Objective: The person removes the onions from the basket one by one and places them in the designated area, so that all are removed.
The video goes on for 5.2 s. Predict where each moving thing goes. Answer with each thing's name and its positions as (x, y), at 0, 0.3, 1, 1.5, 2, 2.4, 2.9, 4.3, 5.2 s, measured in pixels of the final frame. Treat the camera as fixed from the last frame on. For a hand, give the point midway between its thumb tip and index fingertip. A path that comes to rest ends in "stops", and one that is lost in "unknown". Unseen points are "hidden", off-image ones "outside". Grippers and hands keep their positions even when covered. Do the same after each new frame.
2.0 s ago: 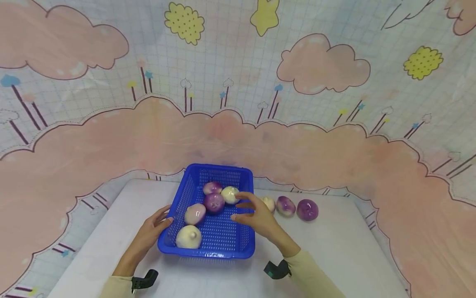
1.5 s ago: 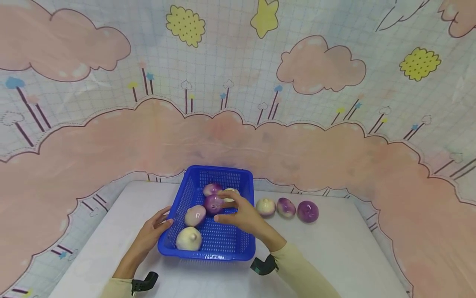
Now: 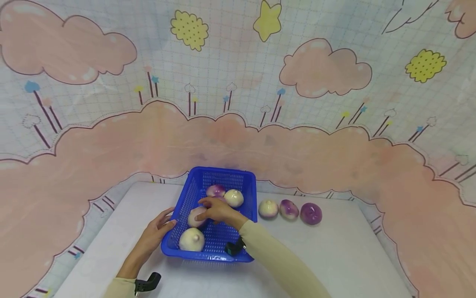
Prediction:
pale pink and white onion: (198, 218) (198, 218) (198, 217) (195, 214) (197, 209) (204, 210) (222, 207) (269, 211) (270, 225)
right hand: (192, 211) (191, 213) (189, 219) (187, 213) (190, 207) (197, 209) (215, 206) (263, 210) (265, 225)

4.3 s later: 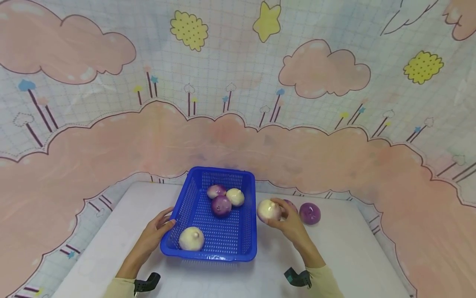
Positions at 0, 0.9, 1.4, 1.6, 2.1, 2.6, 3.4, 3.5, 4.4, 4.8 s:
pale pink and white onion: (269, 211) (270, 224) (269, 227) stops
right hand: (263, 210) (264, 225) (264, 226) (265, 225) (268, 225) (271, 216) (253, 213) (249, 212) (215, 212) (201, 211)

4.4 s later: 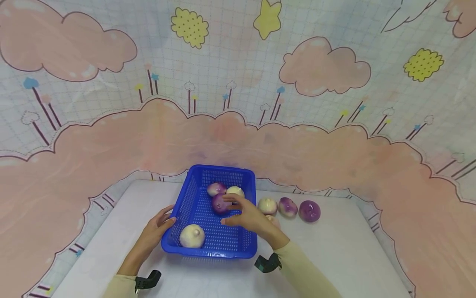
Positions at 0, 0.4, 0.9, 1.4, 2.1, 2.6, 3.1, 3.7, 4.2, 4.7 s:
large white onion: (192, 236) (192, 236) (192, 236) (192, 236) (192, 236) (193, 236) (194, 227) (199, 220) (207, 216) (218, 213)
right hand: (216, 209) (202, 209) (191, 212) (190, 219) (187, 229) (188, 230) (190, 220) (197, 213) (204, 209) (215, 207)

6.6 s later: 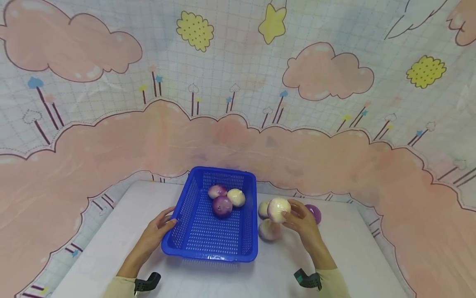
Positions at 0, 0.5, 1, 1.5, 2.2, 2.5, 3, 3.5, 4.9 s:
large white onion: (279, 209) (288, 219) (293, 225) (293, 231) stops
right hand: (280, 207) (288, 216) (292, 221) (293, 226) (296, 224) (301, 221) (296, 219) (286, 217) (237, 196)

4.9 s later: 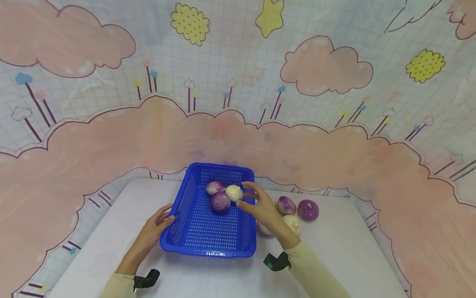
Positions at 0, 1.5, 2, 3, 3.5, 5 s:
large purple onion: (220, 202) (219, 204) (218, 205) (213, 205) (216, 201) (245, 205)
right hand: (235, 193) (213, 193) (211, 197) (207, 199) (210, 196) (241, 198)

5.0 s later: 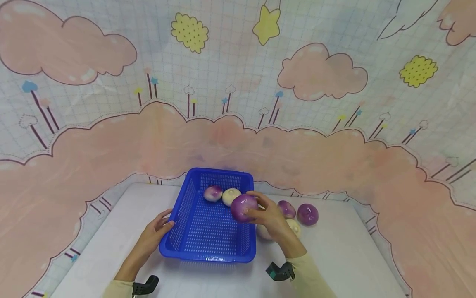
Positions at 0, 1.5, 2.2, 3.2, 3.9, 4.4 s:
large purple onion: (244, 209) (293, 224) (309, 231) (313, 233) stops
right hand: (241, 202) (291, 217) (308, 225) (311, 228) (324, 221) (312, 211)

